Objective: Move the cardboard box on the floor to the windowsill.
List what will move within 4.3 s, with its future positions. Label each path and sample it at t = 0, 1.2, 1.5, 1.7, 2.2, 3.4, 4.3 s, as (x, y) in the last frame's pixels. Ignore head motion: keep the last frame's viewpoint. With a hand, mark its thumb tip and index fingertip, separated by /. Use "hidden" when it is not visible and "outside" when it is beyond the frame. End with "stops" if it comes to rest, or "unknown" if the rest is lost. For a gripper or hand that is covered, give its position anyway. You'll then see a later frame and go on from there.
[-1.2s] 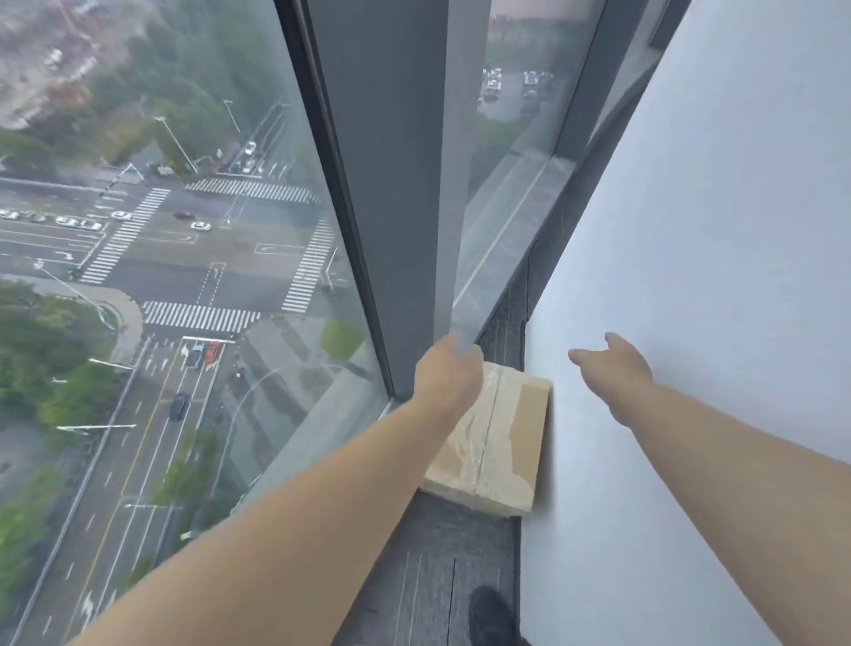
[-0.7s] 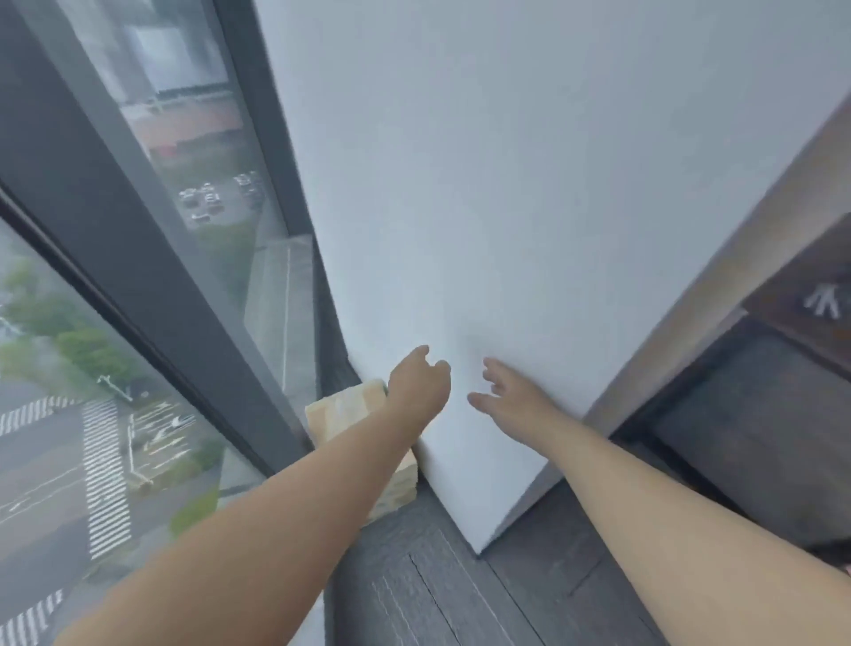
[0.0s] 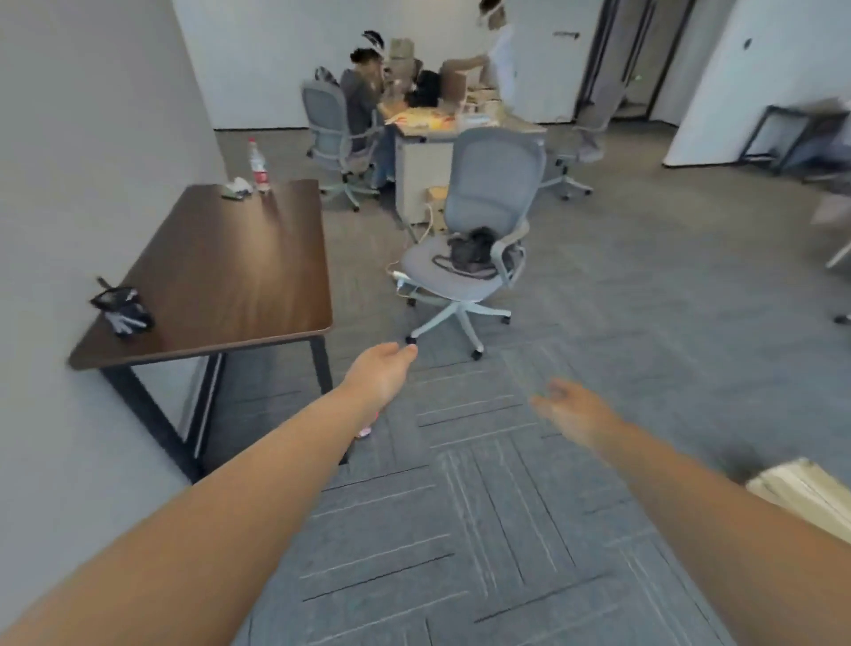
brown taped cardboard box: (806, 497) (806, 497) (806, 497) (806, 497) (838, 518) outside outside
left hand: (416, 343)/(402, 347) outside outside outside (850, 482)/(821, 456) outside outside
right hand: (524, 395)/(540, 380) outside outside outside outside outside outside

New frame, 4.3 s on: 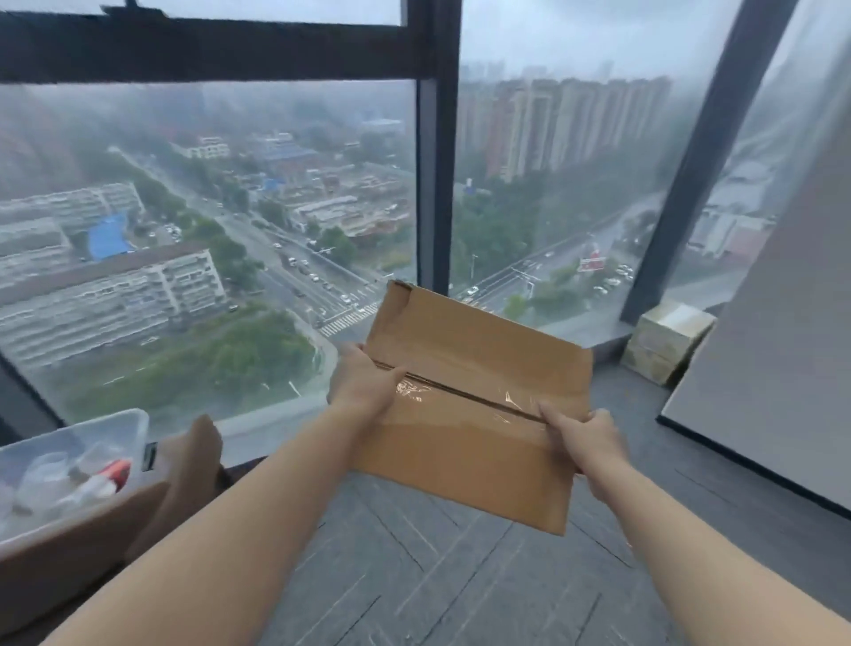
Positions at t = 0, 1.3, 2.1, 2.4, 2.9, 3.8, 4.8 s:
brown taped cardboard box: (471, 404) (671, 282) (688, 279) (688, 301) (687, 317) (695, 314) (696, 313)
left hand: (403, 365)/(365, 350) (674, 229)/(680, 223) (709, 239)/(705, 242) (714, 268)/(720, 266) (709, 289)/(716, 288) (711, 288)/(719, 283) (716, 285)/(723, 280)
right hand: (539, 397)/(568, 418) (681, 298)/(682, 301) (690, 280)/(686, 281) (694, 298)/(690, 301) (691, 307)/(689, 306) (698, 304)/(693, 305) (700, 307)/(693, 310)

